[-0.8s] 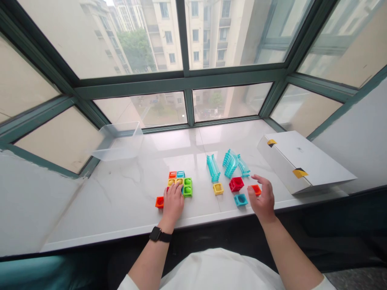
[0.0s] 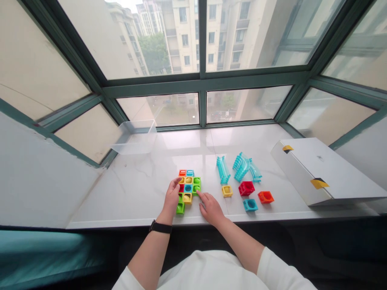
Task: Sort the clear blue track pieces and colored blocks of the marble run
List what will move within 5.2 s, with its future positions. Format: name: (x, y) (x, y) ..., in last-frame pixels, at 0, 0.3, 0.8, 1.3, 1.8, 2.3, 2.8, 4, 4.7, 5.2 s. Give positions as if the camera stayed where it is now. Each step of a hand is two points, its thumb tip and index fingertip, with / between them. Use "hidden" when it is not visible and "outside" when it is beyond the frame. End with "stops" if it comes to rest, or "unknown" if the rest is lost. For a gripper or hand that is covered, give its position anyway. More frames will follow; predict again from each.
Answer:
green cube block: (180, 209) (180, 209) (180, 209) (195, 208) (230, 191) (220, 197) (220, 199) (223, 198) (234, 204) (237, 203)
left hand: (178, 185)/(181, 178) (180, 187)/(184, 180) (187, 188)/(186, 180) (187, 188)/(186, 180) (186, 188)/(185, 180) (213, 206)/(213, 192) (213, 201)/(215, 202) (215, 205)/(212, 190) (225, 212)/(226, 200) (226, 212)/(227, 200)
right hand: (202, 204)/(196, 191) (203, 204)/(196, 191) (195, 216)/(185, 210) (200, 213)/(199, 212) (233, 197)/(235, 196) (224, 203)/(225, 200) (224, 205)/(221, 199) (223, 205)/(223, 206) (250, 198)/(247, 197) (252, 201)/(248, 200)

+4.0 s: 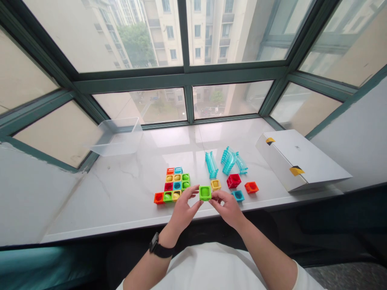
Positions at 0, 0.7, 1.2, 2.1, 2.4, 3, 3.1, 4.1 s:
green cube block: (206, 193) (219, 198) stops
left hand: (202, 201)/(199, 186) (214, 206)/(214, 195) (215, 206)/(215, 194) (216, 203)/(215, 197) (215, 204)/(215, 196) (214, 205)/(215, 195) stops
right hand: (210, 199)/(210, 201) (235, 191)/(233, 190) (237, 193)/(234, 193) (211, 192)/(212, 184) (214, 192)/(212, 186) (236, 197)/(231, 193) stops

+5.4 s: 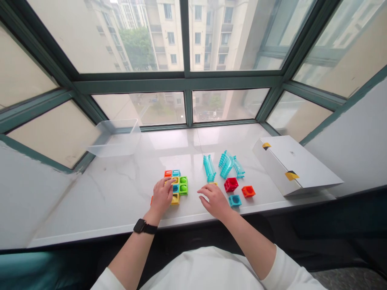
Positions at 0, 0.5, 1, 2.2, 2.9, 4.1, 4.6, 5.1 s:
green cube block: (183, 189) (183, 189) (187, 192) (204, 200) (204, 202) (203, 196) (205, 199) (212, 197)
left hand: (171, 186)/(175, 181) (177, 188)/(182, 183) (176, 188)/(181, 183) (196, 204)/(203, 200) (198, 203)/(202, 198) (196, 196)/(200, 194) (200, 199)/(202, 205) (203, 204)/(201, 193)
right hand: (201, 196)/(197, 193) (185, 199)/(183, 193) (191, 196)/(190, 194) (214, 205)/(209, 205) (212, 210)/(205, 204) (213, 202)/(210, 201) (213, 206)/(209, 188) (212, 207)/(212, 192)

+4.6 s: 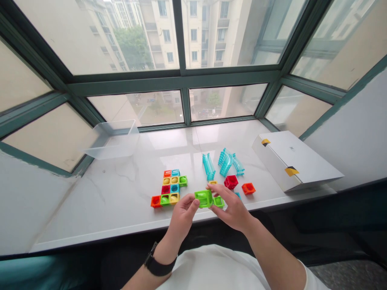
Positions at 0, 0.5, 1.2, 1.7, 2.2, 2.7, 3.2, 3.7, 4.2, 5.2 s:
green cube block: (204, 199) (212, 197) (212, 202) (223, 197) (223, 197) (221, 199) stops
left hand: (199, 199)/(201, 204) (202, 203)/(200, 193) (199, 197)/(199, 195) (208, 198)/(207, 193) (219, 209)/(214, 195) (217, 208)/(215, 196) (217, 208)/(215, 197) (217, 211)/(214, 195) (164, 197)/(167, 193) (173, 185)/(177, 179)
right hand: (213, 205)/(208, 187) (211, 206)/(211, 191) (216, 205)/(211, 188) (228, 203)/(223, 190) (228, 204)/(222, 192) (227, 205)/(219, 193) (226, 205)/(219, 193) (226, 206)/(219, 190) (218, 193)/(212, 189) (183, 194)/(184, 187)

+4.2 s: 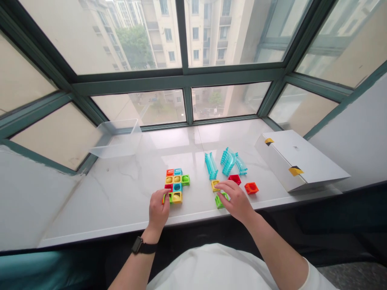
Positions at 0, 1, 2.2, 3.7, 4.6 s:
green cube block: (186, 180) (185, 183) (199, 180) (201, 195) (203, 191)
left hand: (167, 195)/(170, 191) (176, 184)/(179, 178) (195, 192)/(196, 178) (201, 204)/(204, 196) (196, 193)/(203, 191)
right hand: (220, 192)/(215, 188) (186, 193)/(186, 186) (203, 202)/(198, 184) (210, 204)/(208, 187) (208, 202)/(208, 186)

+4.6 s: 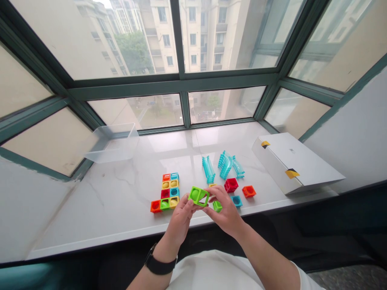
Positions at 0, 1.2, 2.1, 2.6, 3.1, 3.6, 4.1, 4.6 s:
green cube block: (199, 197) (230, 197) (222, 201) stops
left hand: (192, 199)/(199, 196) (219, 212)/(215, 198) stops
right hand: (205, 208)/(205, 191) (235, 203)/(231, 190) (228, 206)/(221, 192) stops

